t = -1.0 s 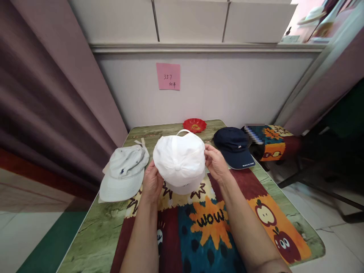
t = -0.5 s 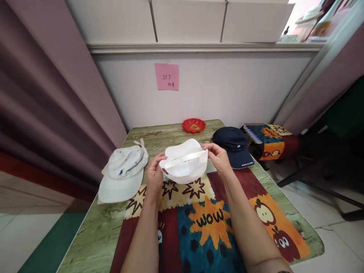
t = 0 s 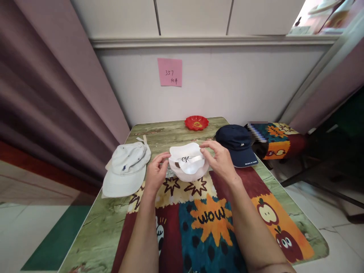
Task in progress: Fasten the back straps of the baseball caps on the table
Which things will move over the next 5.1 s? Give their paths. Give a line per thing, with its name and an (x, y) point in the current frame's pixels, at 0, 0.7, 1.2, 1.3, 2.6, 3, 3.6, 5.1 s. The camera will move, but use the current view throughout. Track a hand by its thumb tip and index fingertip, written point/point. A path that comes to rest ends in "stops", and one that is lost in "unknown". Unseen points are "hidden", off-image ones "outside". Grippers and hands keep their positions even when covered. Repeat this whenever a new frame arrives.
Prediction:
left hand: (168, 160)/(171, 157) (179, 169)/(170, 164) (182, 166)/(177, 167) (182, 166)/(177, 167) (176, 155)/(172, 156) (179, 156)/(174, 158) (181, 157)/(176, 158) (176, 156)/(174, 158)
right hand: (203, 150)/(200, 148) (194, 158)/(198, 160) (191, 158)/(185, 156) (189, 160)/(185, 162) (190, 155)/(189, 156) (189, 157)/(189, 161) (187, 158)/(187, 163) (184, 160)/(182, 156)

